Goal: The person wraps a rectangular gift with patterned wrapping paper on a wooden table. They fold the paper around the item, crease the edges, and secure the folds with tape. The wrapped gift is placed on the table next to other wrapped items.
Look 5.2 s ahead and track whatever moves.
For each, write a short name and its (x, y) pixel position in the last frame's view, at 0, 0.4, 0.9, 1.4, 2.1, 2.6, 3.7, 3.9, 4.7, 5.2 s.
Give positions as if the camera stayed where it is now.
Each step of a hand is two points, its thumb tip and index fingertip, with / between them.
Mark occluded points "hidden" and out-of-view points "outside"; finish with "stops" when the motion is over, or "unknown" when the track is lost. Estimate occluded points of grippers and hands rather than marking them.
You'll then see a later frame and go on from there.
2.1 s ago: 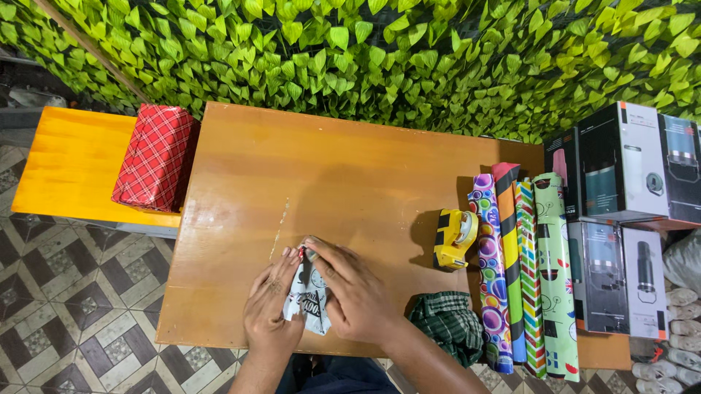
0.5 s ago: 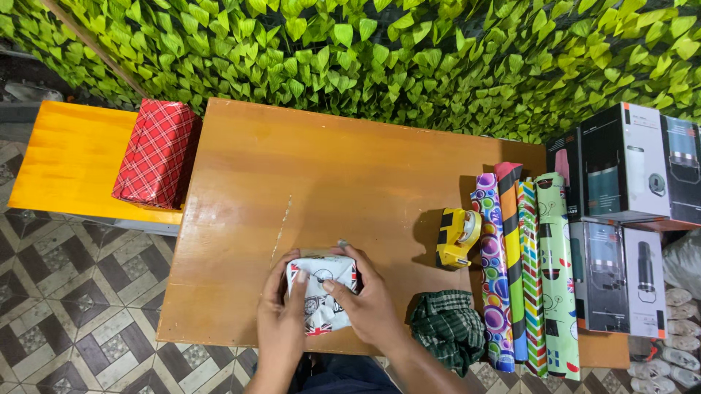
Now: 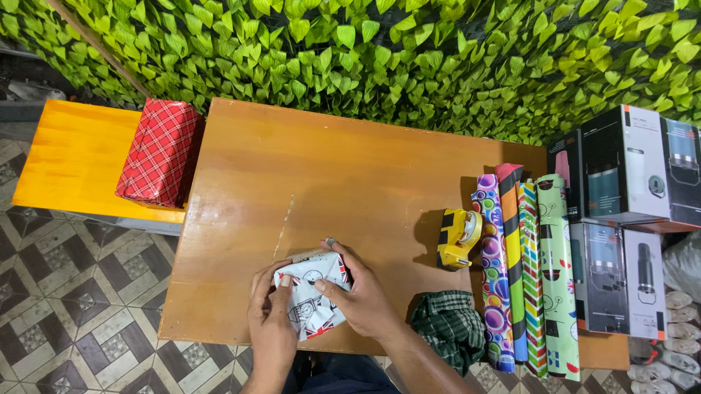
left hand: (286, 281)/(291, 265) (285, 281)/(294, 264) (297, 288)/(285, 263) (300, 282)/(290, 262) (306, 302)/(277, 268) (301, 292)/(283, 272) (299, 287)/(285, 271) stops
right hand: (318, 281)/(329, 242) (318, 282)/(330, 244) (320, 282)/(332, 243) (322, 303)/(348, 251) (317, 304)/(337, 251) (318, 302)/(326, 256) (464, 250)/(462, 253) (465, 254)/(464, 255) (459, 277)/(450, 277) (447, 276)/(439, 278)

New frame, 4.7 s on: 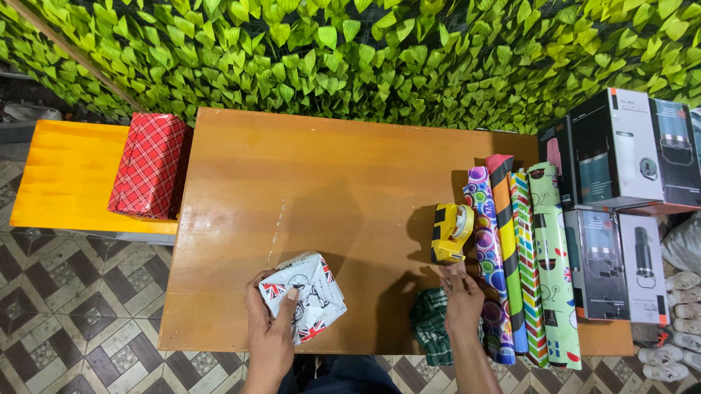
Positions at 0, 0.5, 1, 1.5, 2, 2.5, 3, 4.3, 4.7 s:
gift box in white patterned wrapping paper: (302, 295) (307, 294) (307, 306) (310, 304) (310, 304) (317, 306) stops
left hand: (291, 290)/(275, 273) (294, 289)/(278, 272) (297, 304)/(271, 293) (300, 307)/(276, 297) (302, 308)/(275, 298) (310, 306)/(292, 284) (311, 307)/(292, 287) (322, 321)/(296, 290) (318, 317)/(291, 287)
right hand: (455, 271)/(447, 272) (444, 271)/(436, 273) (356, 344)/(352, 351) (332, 340)/(331, 346) (333, 335)/(334, 343) (345, 328)/(349, 335) (334, 334)/(339, 346) (330, 337)/(342, 352) (340, 336)/(344, 351)

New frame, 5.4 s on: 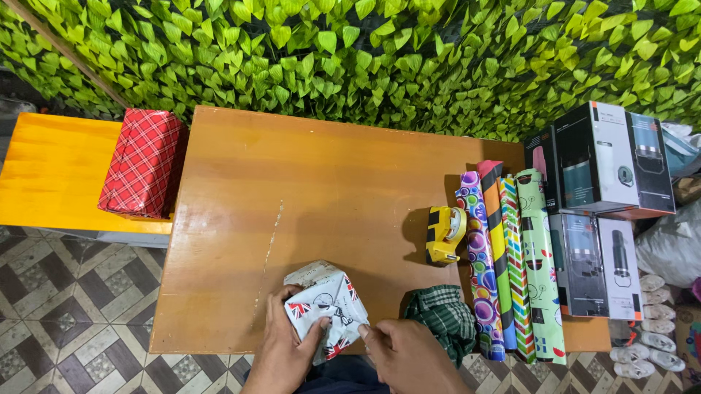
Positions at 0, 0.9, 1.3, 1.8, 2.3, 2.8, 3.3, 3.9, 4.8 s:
gift box in white patterned wrapping paper: (325, 309) (326, 312) (319, 312) (323, 318) (317, 328) (322, 328) (322, 326) stops
left hand: (325, 318)/(293, 287) (310, 308)/(295, 291) (302, 302)/(294, 288) (310, 302)/(293, 281) stops
right hand: (364, 331)/(383, 360) (348, 329)/(346, 331) (328, 307)/(344, 272) (334, 316)/(359, 278) (351, 327)/(357, 308) (458, 259)/(457, 258) (458, 255)/(454, 254) (448, 284)/(442, 281) (353, 346)/(360, 343)

